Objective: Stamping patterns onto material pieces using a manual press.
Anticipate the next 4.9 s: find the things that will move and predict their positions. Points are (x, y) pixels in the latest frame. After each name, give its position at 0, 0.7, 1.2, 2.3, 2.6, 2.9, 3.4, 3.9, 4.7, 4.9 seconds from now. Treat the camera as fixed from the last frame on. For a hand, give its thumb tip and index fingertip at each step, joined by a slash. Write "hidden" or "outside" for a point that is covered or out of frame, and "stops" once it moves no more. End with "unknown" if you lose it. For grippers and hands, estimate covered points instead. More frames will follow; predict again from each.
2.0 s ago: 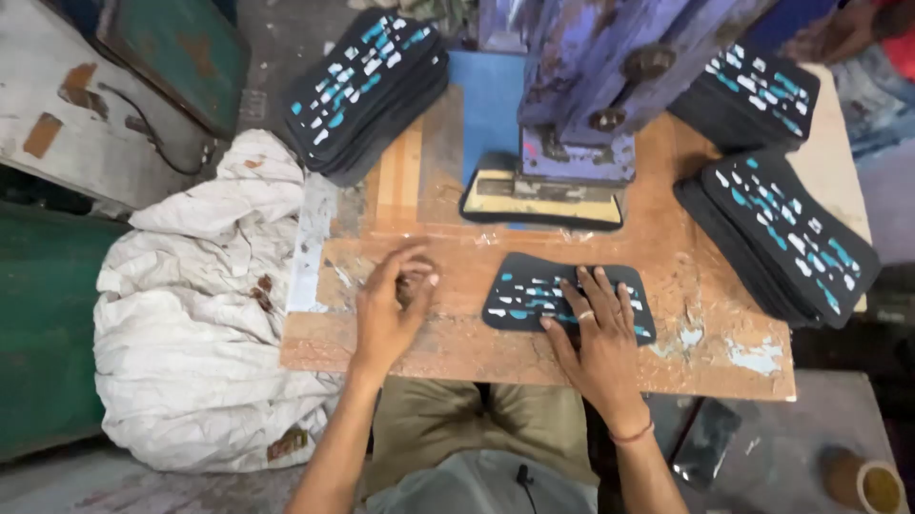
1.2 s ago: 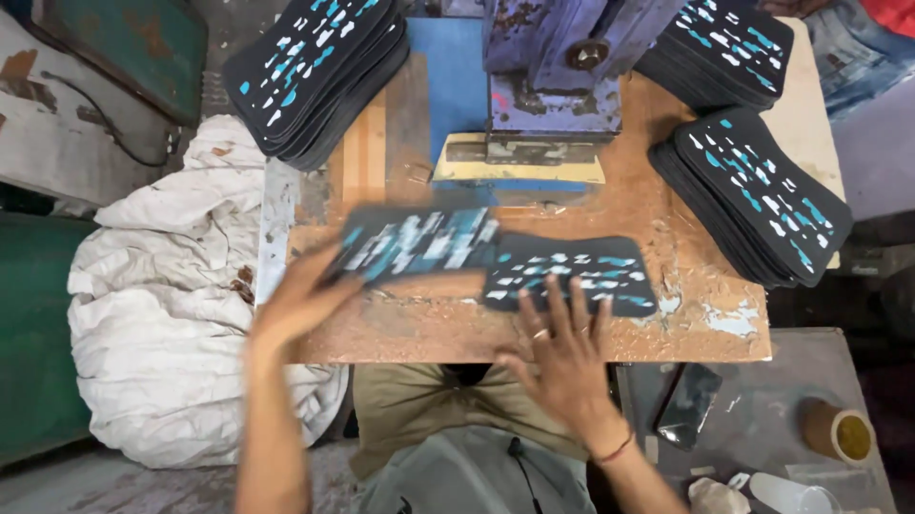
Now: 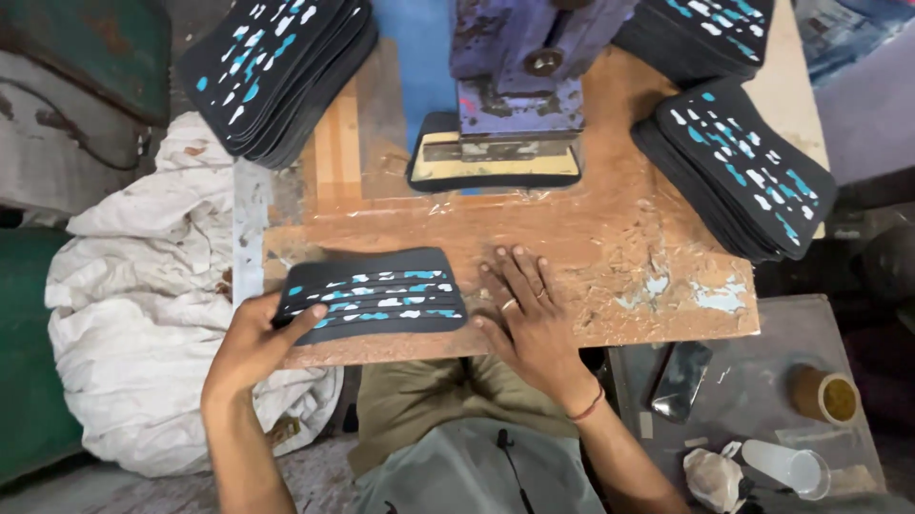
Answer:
black patterned material piece: (372, 294) (221, 67) (221, 67) (221, 67) (221, 67) (221, 67) (221, 67) hidden hidden hidden
black patterned material piece: (495, 174) (495, 174) (495, 174) (374, 299) (376, 295) (366, 306) (344, 285) (235, 65) stops
black patterned material piece: (746, 160) (539, 267) (515, 257) (506, 176) (497, 178) (479, 181) stops
black patterned material piece: hidden (735, 167) (735, 167) (735, 167) (735, 167) (735, 167) (735, 167) (532, 269) (508, 269) (509, 272)
left hand: (321, 314)/(325, 308) (220, 154)/(154, 115) (372, 249)/(352, 216) (329, 316)/(328, 318) (330, 314)/(325, 320) (323, 326)/(324, 321) (302, 301)/(303, 292) (207, 106)/(113, 59) (403, 204)/(359, 155) (434, 183)/(413, 137)
right hand: (479, 318)/(488, 264) (530, 309)/(557, 256) (510, 280)/(525, 242) (449, 228)/(467, 164) (431, 241)/(446, 182) (467, 318)/(475, 260) (547, 295)/(560, 253) (545, 302)/(561, 252) (512, 287)/(527, 248) (506, 294)/(524, 251)

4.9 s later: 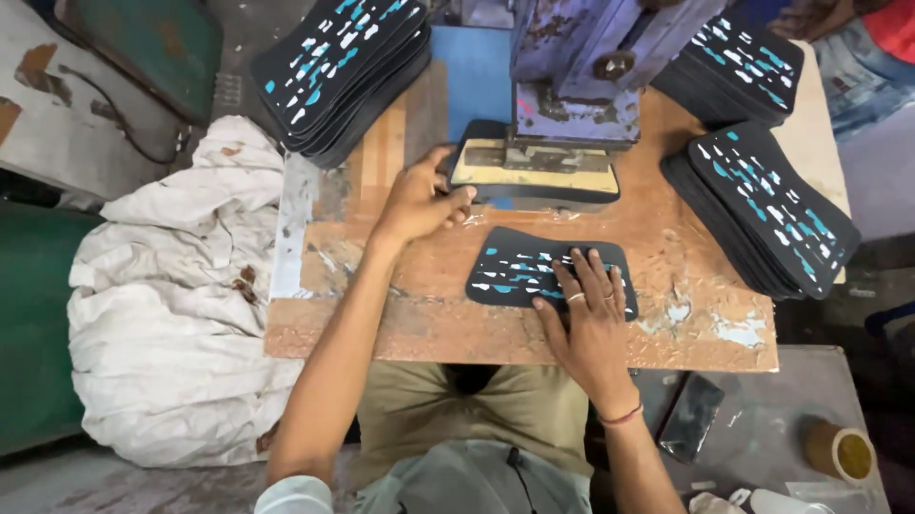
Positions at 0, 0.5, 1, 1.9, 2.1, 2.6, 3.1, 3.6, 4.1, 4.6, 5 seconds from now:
black patterned material piece: (532, 186) (393, 291) (403, 297) (325, 74) (311, 28) (340, 48) (340, 48) (340, 48) (340, 48) (340, 48) hidden
black patterned material piece: (550, 274) (581, 207) (529, 196) (525, 187) (525, 187) (525, 187) (540, 184) (397, 281) (407, 286) (382, 228) (329, 44)
black patterned material piece: (773, 204) (773, 204) (773, 204) (764, 188) (624, 216) (562, 273) (565, 268) (589, 201) (534, 183) stops
left hand: (476, 189)/(458, 144) (344, 309)/(346, 303) (357, 303)/(356, 301) (284, 114)/(271, 91) (289, 69)/(255, 24) (423, 254)/(415, 220) (472, 186)/(458, 148) (337, 307)/(341, 299) (359, 297)/(352, 303) (328, 249)/(324, 243) (311, 92)/(232, 22)
right hand: (535, 302)/(557, 262) (516, 264)/(549, 206) (481, 271)/(495, 217) (728, 222)/(814, 185) (642, 256)/(650, 233) (543, 299)/(563, 264) (539, 298)/(561, 257) (514, 256)/(543, 196) (470, 255)/(488, 196) (499, 314)/(512, 266) (497, 316)/(508, 270)

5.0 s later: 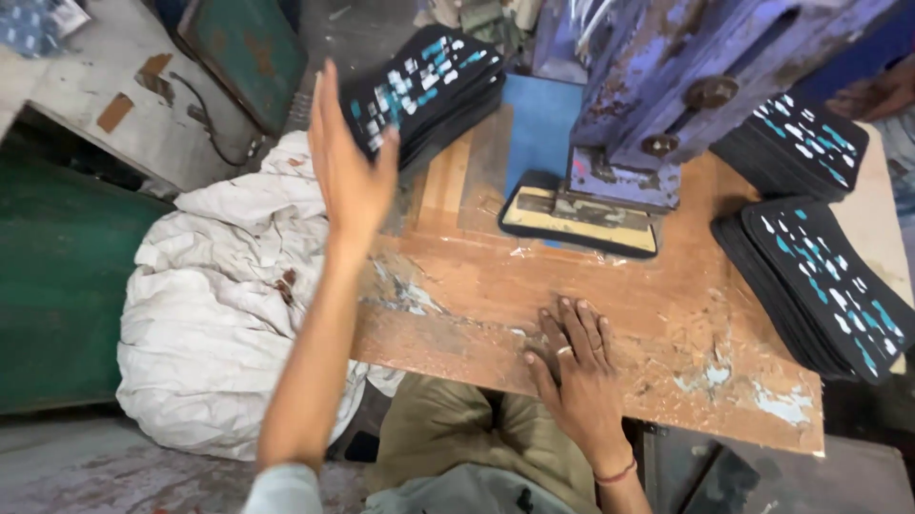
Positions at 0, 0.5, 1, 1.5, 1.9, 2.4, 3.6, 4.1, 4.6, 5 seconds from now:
black patterned material piece: (578, 238) (578, 238) (578, 238) (572, 244) (439, 302) (445, 306) (425, 72) (437, 84) (433, 111) (433, 111)
black patterned material piece: (832, 283) (832, 283) (720, 308) (615, 332) (648, 290) (581, 237) (572, 236) (572, 236) (572, 236) (563, 248)
black patterned material piece: hidden hidden hidden (812, 275) (812, 275) (812, 275) (812, 275) (607, 329) (597, 330) (599, 332)
left hand: (393, 134)/(341, 73) (549, 455)/(549, 373) (476, 272)/(460, 223) (509, 241)/(502, 207) (382, 329)/(388, 310) (395, 318)/(394, 317) (413, 119)/(357, 18) (417, 162)/(386, 59) (499, 244)/(482, 191) (493, 256)/(497, 220)
right hand: (531, 356)/(546, 313) (704, 316)/(715, 287) unknown

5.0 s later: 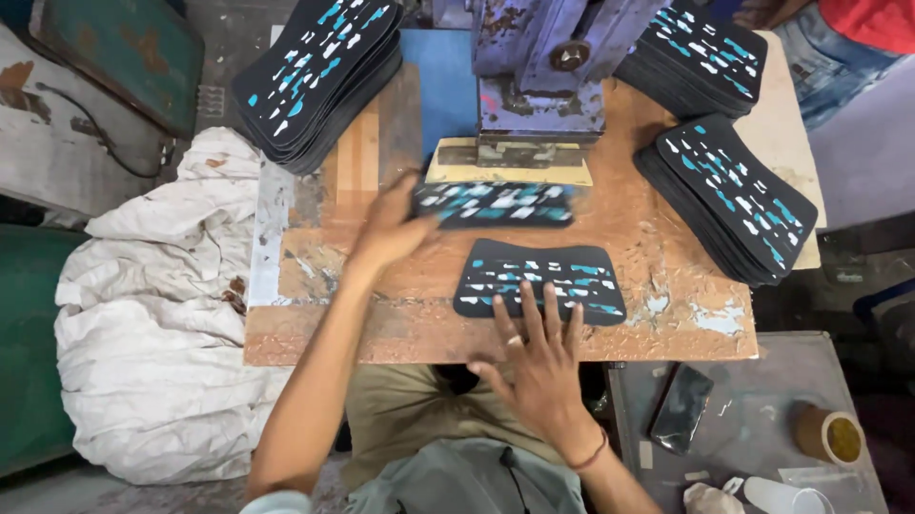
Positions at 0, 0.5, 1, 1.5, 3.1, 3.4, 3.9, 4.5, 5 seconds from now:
black patterned material piece: (493, 204) (397, 314) (396, 311) (320, 182) hidden (327, 90) stops
black patterned material piece: (539, 283) (509, 201) (510, 196) (510, 196) (502, 202) (454, 288) (358, 319) (386, 300) (379, 313)
black patterned material piece: (736, 193) (736, 193) (736, 193) (736, 193) (745, 230) (742, 189) (557, 271) (508, 200) (501, 200)
left hand: (427, 224)/(425, 186) (354, 317)/(352, 321) (352, 315)/(347, 320) (273, 211)/(257, 191) (443, 208)/(444, 183) (394, 308)/(404, 283) (320, 337)/(322, 333) (348, 311)/(341, 317) (343, 324)/(339, 324)
right hand: (483, 357)/(506, 295) (444, 252)/(459, 195) (481, 317)/(491, 260) (760, 389)/(787, 392) (707, 255)/(746, 227) (730, 226)/(745, 204) (499, 336)/(523, 278) (439, 255)/(456, 204) (486, 336)/(494, 291)

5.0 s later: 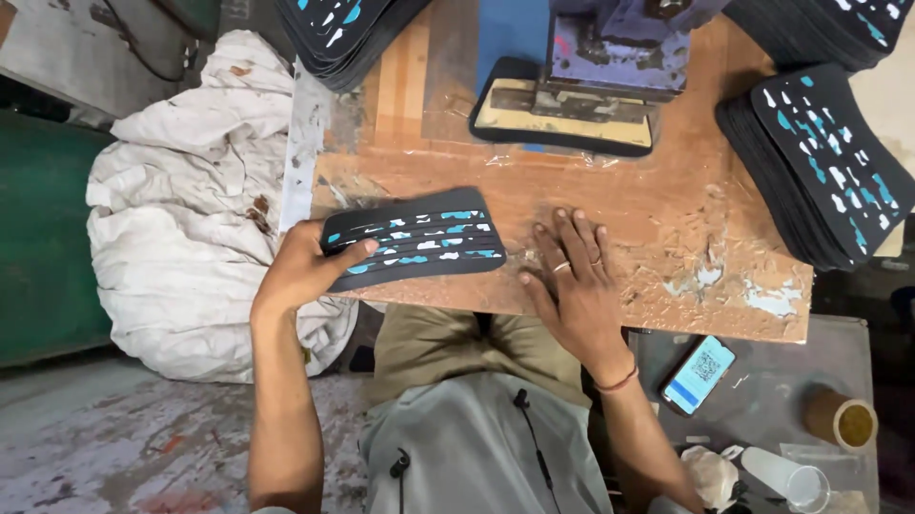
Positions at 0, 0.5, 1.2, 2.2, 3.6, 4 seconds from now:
black patterned material piece: (410, 238) outside outside outside hidden hidden
black patterned material piece: (560, 138) (560, 138) (560, 138) (561, 101) outside outside
black patterned material piece: (833, 157) (833, 157) (633, 212) (619, 210) (620, 211) (631, 229)
left hand: (372, 246)/(367, 244) outside (443, 174)/(436, 138) (494, 96)/(483, 41) unknown
right hand: (525, 276)/(540, 228) (551, 276)/(565, 226) (607, 252)/(617, 227) (591, 238)/(606, 225) (600, 237)/(612, 228) (595, 252)/(610, 240)

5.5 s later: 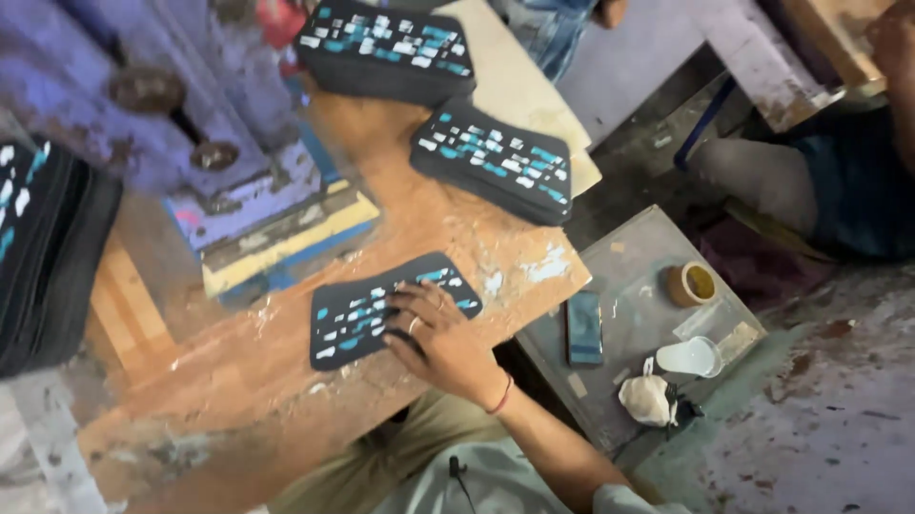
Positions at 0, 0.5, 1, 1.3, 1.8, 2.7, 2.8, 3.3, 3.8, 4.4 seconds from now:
black patterned material piece: (393, 310) (392, 303) (385, 311) (338, 318) (273, 295) (266, 303) (266, 303) (266, 303) (266, 303) (294, 278)
black patterned material piece: (496, 154) (496, 154) (496, 154) (496, 154) (496, 154) (496, 154) (496, 154) (406, 234) (381, 339) (374, 342)
right hand: (388, 343)/(390, 326) (370, 345)/(374, 331) (387, 341)/(388, 324) (343, 387)/(336, 334) (272, 362)/(250, 297) (351, 416)/(331, 365) (366, 408)/(346, 361) (447, 269)/(437, 235) (369, 379)/(368, 335) (363, 395)/(357, 346)

